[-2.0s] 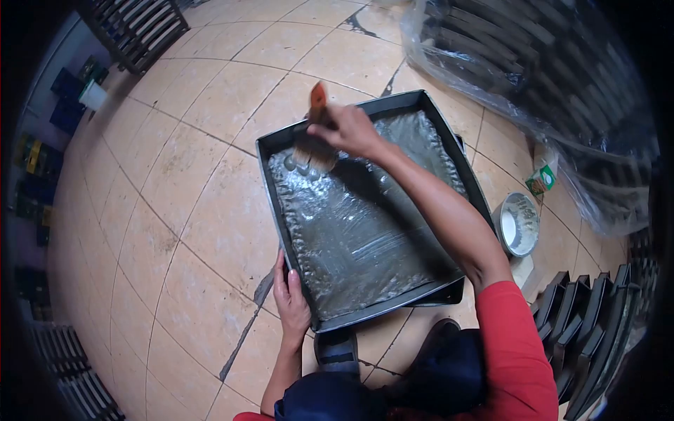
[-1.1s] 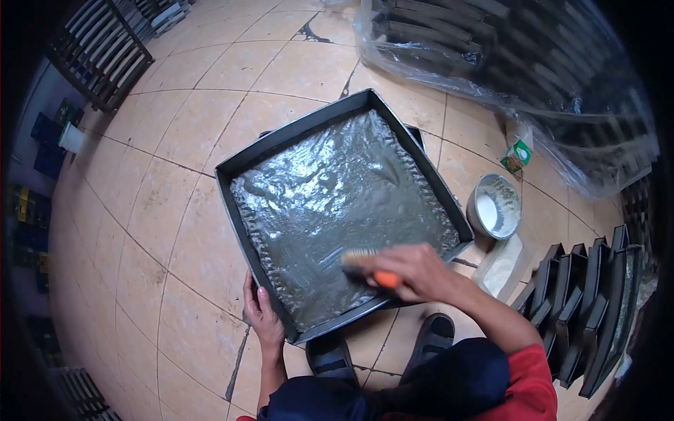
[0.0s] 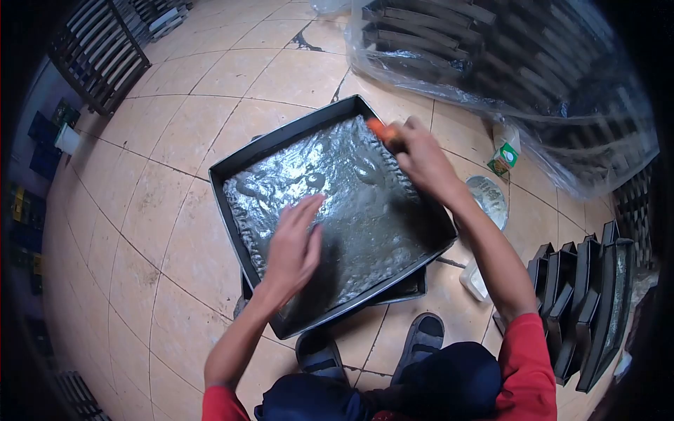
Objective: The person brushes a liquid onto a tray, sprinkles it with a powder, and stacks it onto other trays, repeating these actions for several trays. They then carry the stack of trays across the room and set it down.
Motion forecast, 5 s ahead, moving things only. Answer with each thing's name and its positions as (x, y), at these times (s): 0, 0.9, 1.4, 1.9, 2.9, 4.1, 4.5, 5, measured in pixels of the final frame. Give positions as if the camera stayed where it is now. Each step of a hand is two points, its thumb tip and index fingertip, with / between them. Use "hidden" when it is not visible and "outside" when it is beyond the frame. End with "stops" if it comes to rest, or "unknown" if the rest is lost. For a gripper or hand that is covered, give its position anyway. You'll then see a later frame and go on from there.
orange-handled brush: (396, 140) (414, 160) (383, 136) (142, 280) (177, 319) (194, 325) (198, 322) (191, 329)
left hand: (316, 230)/(318, 198) (374, 199)/(369, 172) (376, 188)/(370, 147) (134, 283)/(134, 266) (174, 317)/(171, 312) (191, 326)/(188, 321) (195, 322)/(193, 317) (188, 329)/(185, 324)
right hand: (403, 147)/(400, 143) (389, 148)/(391, 147) (364, 146)/(370, 122) (506, 215)/(508, 216) (474, 225)/(469, 220) (384, 198)/(374, 191) (367, 134)/(359, 131) (358, 214)/(348, 211)

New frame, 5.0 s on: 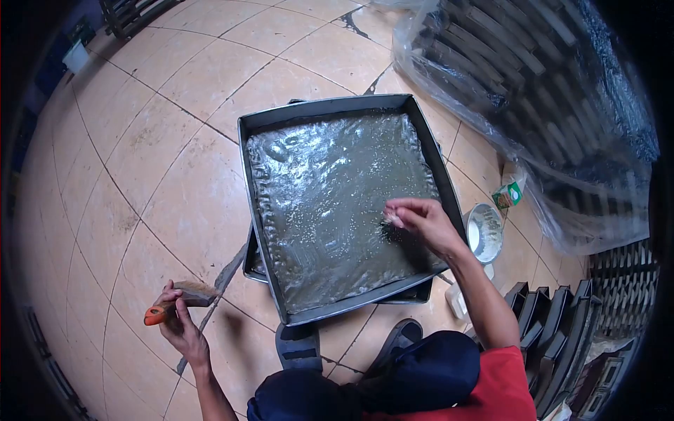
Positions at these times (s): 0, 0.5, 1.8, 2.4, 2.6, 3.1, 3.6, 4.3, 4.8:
orange-handled brush: (181, 300) (193, 296) (234, 230) (383, 203) (396, 229) (491, 252) (487, 236) (390, 215) (304, 250)
square metal tray of dark dough: (345, 206) (345, 206) (592, 298) (584, 360) (587, 349) stops
square metal tray of dark dough: hidden hidden (357, 211) (357, 211) (357, 211) (357, 211) (338, 207) (347, 210) (351, 208)
left hand: (178, 300)/(175, 293) (186, 297)/(186, 289) (174, 269)/(175, 249) (391, 197)/(374, 181) (395, 225)/(398, 208) (444, 273)/(482, 251) (261, 243)/(255, 232) (245, 231)/(250, 217) (202, 262)/(207, 249)
right hand: (396, 212)/(385, 206) (365, 164)/(352, 154) (559, 405)/(583, 390) (570, 398)/(569, 405) (555, 363)/(575, 361) (489, 253)/(505, 236) (484, 237)/(491, 234) (394, 216)/(394, 207) (327, 240)/(316, 239)

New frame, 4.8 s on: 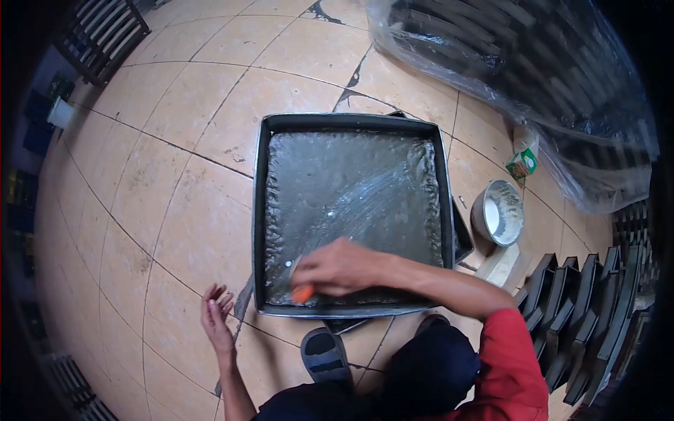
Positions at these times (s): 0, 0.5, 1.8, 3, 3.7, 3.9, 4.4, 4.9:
orange-handled brush: (301, 280) (351, 223) (290, 249) (453, 264) (383, 278) (387, 303) (268, 304) (206, 332)
left hand: (211, 301)/(214, 285) (227, 296)/(228, 281) (227, 269)/(224, 253) (240, 307)/(236, 290) (386, 293)/(387, 258) (376, 302)/(379, 286) (251, 319)/(234, 301) (197, 342)/(184, 331)
right hand: (325, 265)/(312, 267) (364, 214)/(357, 203) (304, 254)/(298, 242) (443, 277)/(445, 265) (399, 283)/(398, 267) (459, 276)/(456, 267) (490, 281)/(493, 274) (501, 255)/(497, 249)

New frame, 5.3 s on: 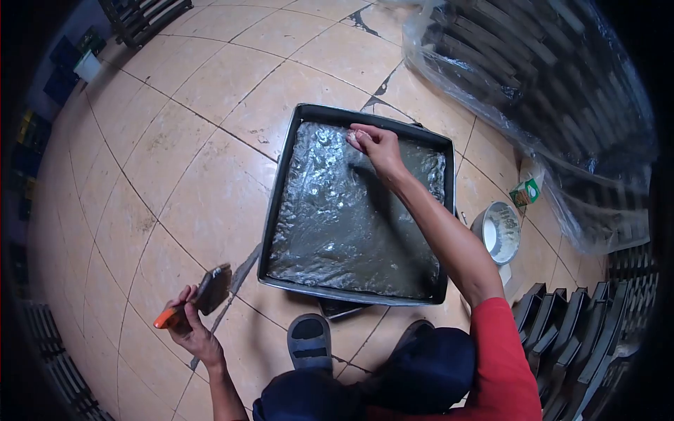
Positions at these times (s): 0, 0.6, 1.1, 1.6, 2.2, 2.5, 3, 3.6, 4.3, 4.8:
orange-handled brush: (197, 299) (197, 295) (213, 293) (203, 293) (211, 289) (212, 291) (206, 316) (254, 276) (359, 172) (460, 313)
square metal tray of dark dough: (358, 206) (358, 206) (358, 206) (358, 206) (358, 206) (358, 206) (365, 205) (603, 263) (600, 365) (611, 352)
left hand: (187, 306)/(178, 297) (188, 301)/(180, 294) (202, 297)/(195, 290) (195, 298)/(189, 290) (201, 293)/(194, 286) (199, 296)/(193, 287) (194, 320)/(186, 308) (213, 291)/(199, 274) (343, 164)/(338, 137) (460, 314)/(486, 304)
right hand: (354, 137)/(348, 133) (356, 208)/(347, 202) (439, 194)/(432, 186) (422, 200)/(413, 193) (371, 202)/(354, 190) (418, 259)/(419, 247) (447, 268)/(459, 224) unknown

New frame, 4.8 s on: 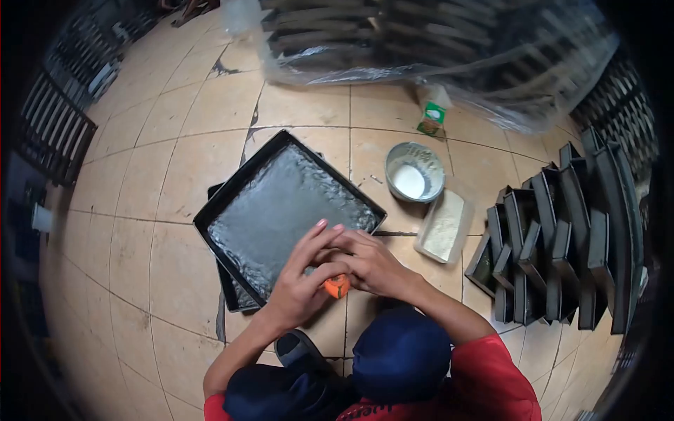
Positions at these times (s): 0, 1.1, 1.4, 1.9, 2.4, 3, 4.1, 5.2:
orange-handled brush: (333, 276) (344, 189) (277, 185) (287, 177) (330, 205) (277, 290) (280, 217) (318, 202)
left hand: (332, 276)/(338, 258) (237, 296)/(225, 285) (225, 323)/(216, 312) (228, 335)/(224, 326) (254, 307)/(244, 296) (250, 308)/(246, 297) (258, 302)/(247, 293) (257, 302)/(247, 293)
right hand: (344, 273)/(330, 251) (349, 183)/(352, 177) (273, 184)/(276, 181) (276, 189)/(276, 184) (324, 217)/(320, 208) (285, 287)/(269, 288) (283, 222)/(276, 216) (319, 206)/(322, 198)

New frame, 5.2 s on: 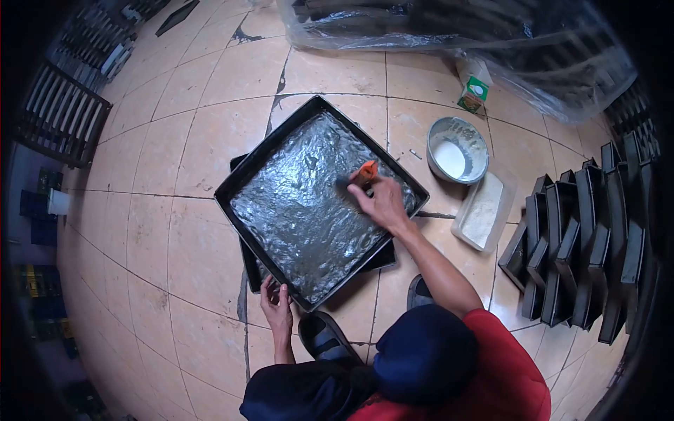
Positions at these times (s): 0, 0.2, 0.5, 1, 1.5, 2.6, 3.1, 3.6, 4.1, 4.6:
orange-handled brush: (357, 179) (410, 158) (400, 176) (396, 171) (390, 168) (352, 150) (330, 273) (264, 265) (218, 304) (229, 328)
left hand: (284, 286)/(272, 276) (272, 286)/(259, 274) (340, 233)/(340, 212) (376, 212)/(366, 186) (377, 213)/(366, 187) (284, 249)/(269, 228) (336, 281)/(324, 249) (271, 271)/(264, 264) (224, 304)/(215, 301) (235, 331)/(227, 328)
right hand: (358, 183)/(361, 174) (399, 152)/(403, 147) (378, 169)/(379, 164) (374, 165)/(377, 165) (373, 165)/(379, 155) (338, 157)/(339, 144) (335, 267)/(332, 254) (474, 227)/(475, 219) (476, 216)/(475, 213) (264, 183)/(261, 184)

